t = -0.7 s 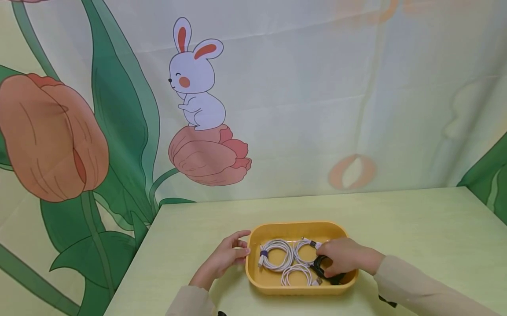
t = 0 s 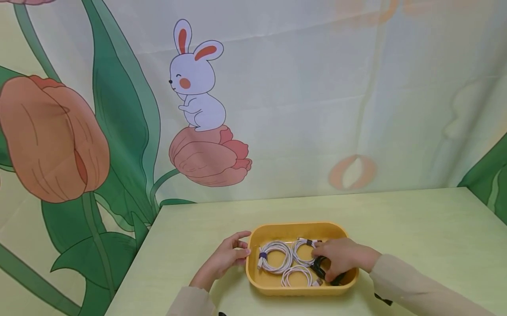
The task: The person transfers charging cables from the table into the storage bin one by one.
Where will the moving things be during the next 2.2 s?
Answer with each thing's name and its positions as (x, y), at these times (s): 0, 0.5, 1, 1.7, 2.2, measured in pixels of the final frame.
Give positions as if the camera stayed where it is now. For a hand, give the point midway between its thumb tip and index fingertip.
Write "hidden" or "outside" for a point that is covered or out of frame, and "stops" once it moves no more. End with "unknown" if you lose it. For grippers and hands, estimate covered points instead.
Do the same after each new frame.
right hand: (306, 255) (303, 255) (302, 251) (303, 248) (306, 244)

